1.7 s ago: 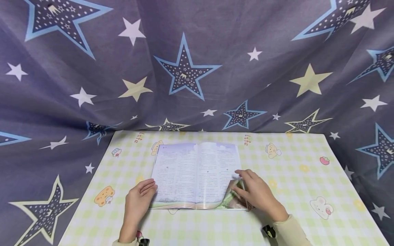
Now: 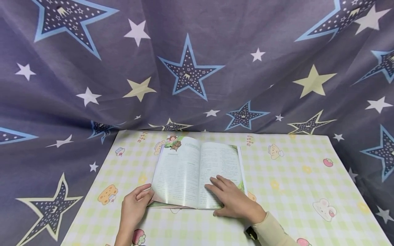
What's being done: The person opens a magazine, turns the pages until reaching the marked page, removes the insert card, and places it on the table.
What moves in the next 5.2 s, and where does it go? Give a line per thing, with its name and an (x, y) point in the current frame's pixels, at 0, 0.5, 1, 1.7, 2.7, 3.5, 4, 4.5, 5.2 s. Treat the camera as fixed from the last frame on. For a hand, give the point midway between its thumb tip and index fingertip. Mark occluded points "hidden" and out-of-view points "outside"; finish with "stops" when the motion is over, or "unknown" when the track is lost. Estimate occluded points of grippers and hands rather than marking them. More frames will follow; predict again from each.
white and pink insert card: hidden hidden hidden hidden (212, 169) (212, 169) (212, 170) (215, 169) (229, 167)
left hand: (148, 186) (146, 183) (159, 180) (198, 179) (146, 184) (142, 186) (145, 183) (154, 182) (161, 180)
right hand: (204, 197) (216, 196) (228, 176) (207, 178) (215, 151) (212, 158) (213, 156) (217, 152) (233, 150)

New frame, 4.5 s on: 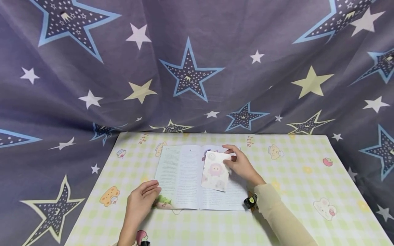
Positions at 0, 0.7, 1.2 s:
white and pink insert card: (216, 170) (230, 168) (260, 167)
left hand: (155, 184) (163, 182) (165, 181)
right hand: (218, 153) (233, 151) (261, 150)

